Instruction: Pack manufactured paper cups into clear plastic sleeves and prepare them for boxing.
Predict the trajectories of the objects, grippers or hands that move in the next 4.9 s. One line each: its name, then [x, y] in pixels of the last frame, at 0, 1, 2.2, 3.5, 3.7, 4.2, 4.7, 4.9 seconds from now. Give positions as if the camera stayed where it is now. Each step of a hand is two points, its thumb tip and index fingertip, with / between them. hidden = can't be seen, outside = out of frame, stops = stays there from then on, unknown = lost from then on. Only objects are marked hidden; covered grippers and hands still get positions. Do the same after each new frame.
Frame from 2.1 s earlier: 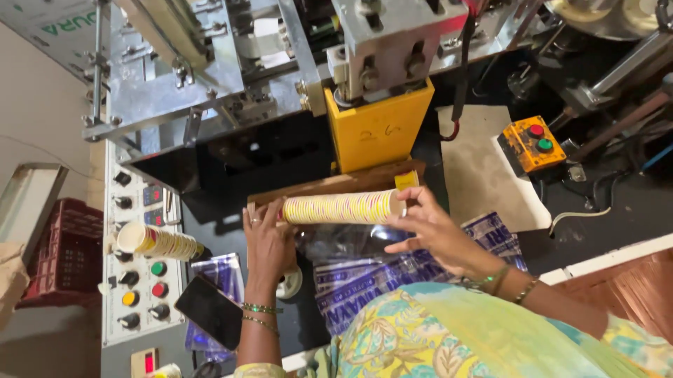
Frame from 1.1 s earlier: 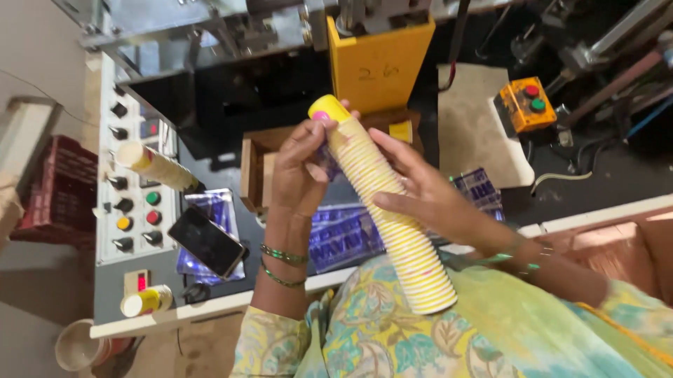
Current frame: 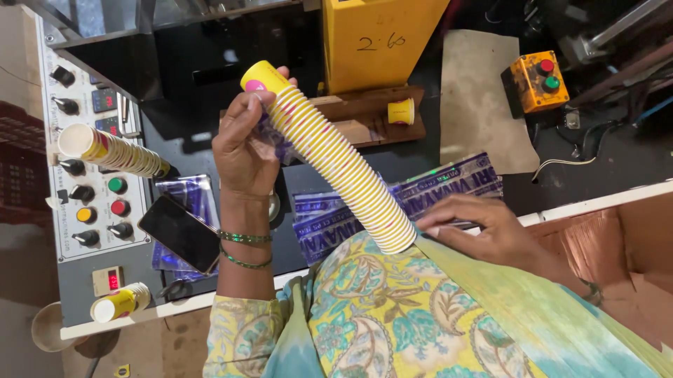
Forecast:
long stack of yellow paper cups: [334, 160] [321, 165] [319, 162] [321, 158] [317, 158] [316, 158] stops
clear plastic sleeve with blue print: [276, 140] [261, 147] [261, 145] [262, 143] [261, 145] stops
left hand: [250, 99]/[268, 94] [232, 112]/[248, 106] [233, 111]/[249, 104] stops
right hand: [435, 232]/[422, 221] [419, 235]/[397, 220] [391, 217]/[374, 195] [367, 191]/[349, 164] [362, 192]/[346, 158] [348, 184]/[331, 144] [337, 173]/[318, 136] [333, 164]/[314, 122]

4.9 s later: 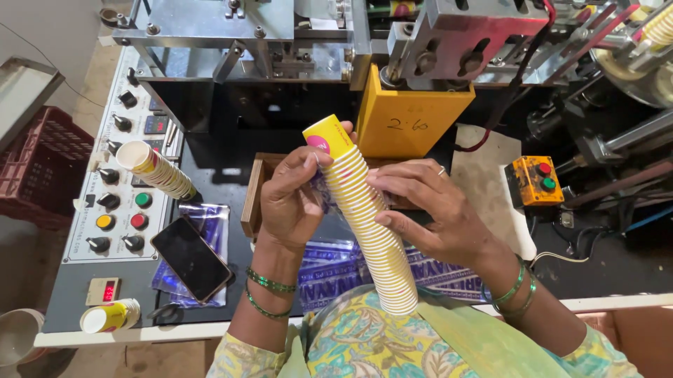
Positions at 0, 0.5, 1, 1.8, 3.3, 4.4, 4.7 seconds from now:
long stack of yellow paper cups: [365, 215] [369, 217] [380, 216] [409, 256] [475, 281] [416, 195] [448, 238]
clear plastic sleeve with blue print: [321, 192] [327, 195] [344, 195] [396, 168] [491, 262] [413, 184] [444, 231]
left hand: [309, 159]/[324, 159] [316, 162]/[329, 160] [340, 160]/[356, 156] [403, 158]/[413, 135] [489, 301]/[487, 220] [420, 186]/[428, 182] [445, 217]/[440, 209]
right hand: [380, 220]/[373, 184] [378, 210]/[373, 171] [361, 199]/[378, 131] [389, 209]/[394, 155] [508, 256]/[490, 257] [447, 203]/[441, 205] [465, 173]/[450, 175]

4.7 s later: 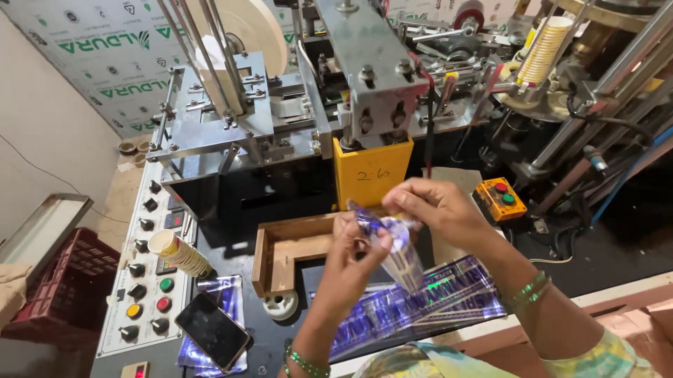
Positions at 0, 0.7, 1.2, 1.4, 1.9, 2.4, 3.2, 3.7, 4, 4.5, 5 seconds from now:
long stack of yellow paper cups: [400, 257] [372, 294] [375, 301] [380, 294] [346, 304] outside hidden hidden hidden hidden hidden
clear plastic sleeve with blue print: [395, 252] [370, 287] [374, 292] [380, 288] [348, 300] outside hidden hidden hidden hidden hidden
single yellow paper cup: [387, 226] [387, 226] [387, 226] [387, 226] [387, 226] [328, 234] stops
clear plastic sleeve with blue print: hidden hidden hidden hidden hidden hidden hidden [391, 308] [394, 307] [384, 308] [377, 306]
left hand: [390, 240]/[387, 236] [361, 243]/[368, 242] [372, 256]/[363, 266] [380, 261]/[382, 260] [348, 362]/[315, 320] outside [343, 333]/[343, 312] [353, 326]/[355, 321] [360, 299]/[352, 298] [345, 313]/[337, 300] [351, 317]/[337, 299]
right hand: [397, 204]/[389, 209] [393, 230]/[384, 216] [374, 247]/[374, 232] [389, 226]/[394, 216] [405, 196]/[409, 183] [341, 236]/[338, 215] [415, 284]/[416, 271] [403, 301]/[405, 301] [415, 285]/[413, 291] [393, 328]/[386, 327] [388, 338]/[379, 311]

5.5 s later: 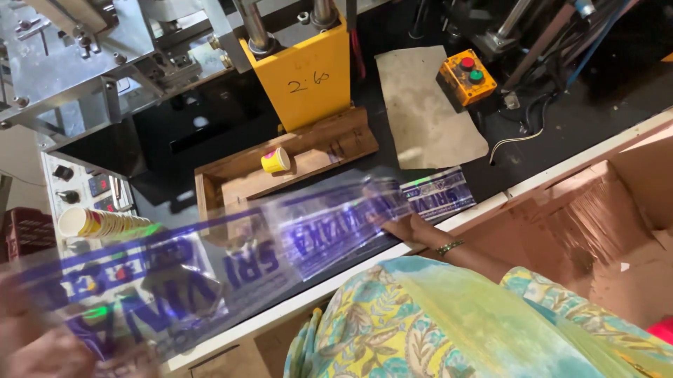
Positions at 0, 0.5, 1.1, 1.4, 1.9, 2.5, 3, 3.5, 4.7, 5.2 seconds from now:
clear plastic sleeve with blue print: [200, 275] [146, 277] [359, 236] [368, 234] [356, 224] [336, 200] [344, 182] [338, 192] [347, 189] [350, 192]
left hand: [198, 298]/[165, 235] [199, 295]/[161, 252] [338, 229]/[324, 239] [336, 217]/[334, 220] [325, 204]/[327, 200] [316, 186]/[312, 190] [329, 187]/[321, 189] [330, 186]/[312, 201] [296, 200]/[301, 197] unknown
right hand: [372, 223]/[366, 197] [380, 196]/[373, 182] [368, 196]/[356, 186] [351, 205]/[350, 191] [341, 183]/[354, 182] [325, 163]/[331, 150] [325, 162]/[319, 145] [329, 165]/[335, 157] outside outside

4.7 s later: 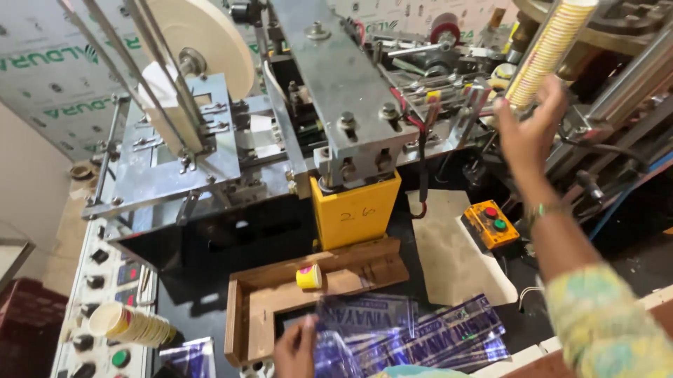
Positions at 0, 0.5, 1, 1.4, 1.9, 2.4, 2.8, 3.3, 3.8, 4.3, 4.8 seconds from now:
clear plastic sleeve with blue print: [363, 318] [364, 320] [364, 322] [358, 326] [355, 332] [356, 330] [358, 330] [362, 320] [359, 320] [358, 326] [358, 326]
short stack of yellow paper cups: [547, 55] [568, 1] [487, 135] [427, 235] [281, 287] stops
right hand: [500, 108]/[548, 80] [524, 33]/[599, 16] [509, 84]/[551, 64] [406, 256]/[416, 241] [295, 302]/[293, 297] [405, 320]/[399, 315] [416, 331]/[416, 318] [401, 338]/[399, 317] [401, 333]/[399, 312] [400, 337]/[399, 317] [395, 347]/[397, 319]

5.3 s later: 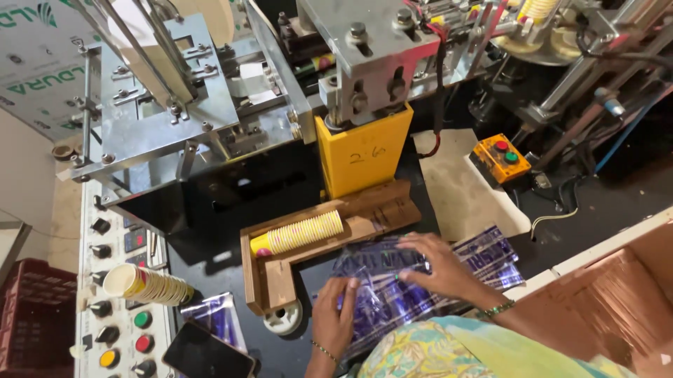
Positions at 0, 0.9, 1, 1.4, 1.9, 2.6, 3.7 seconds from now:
clear plastic sleeve with blue print: [379, 262] [346, 295] [347, 293] [370, 281] [401, 301] [322, 284] [404, 260]
left hand: [353, 281]/[351, 283] [277, 261]/[288, 250] [268, 263]/[279, 252] [331, 266]/[343, 258] [380, 280]/[389, 274] [126, 327]/[152, 309] [266, 297]/[264, 289]
right hand: [403, 277]/[401, 247] [392, 304]/[390, 294] [398, 293]/[397, 285] [386, 297]/[376, 244] [395, 282]/[381, 253] [453, 251]/[450, 246] [532, 216]/[521, 207]

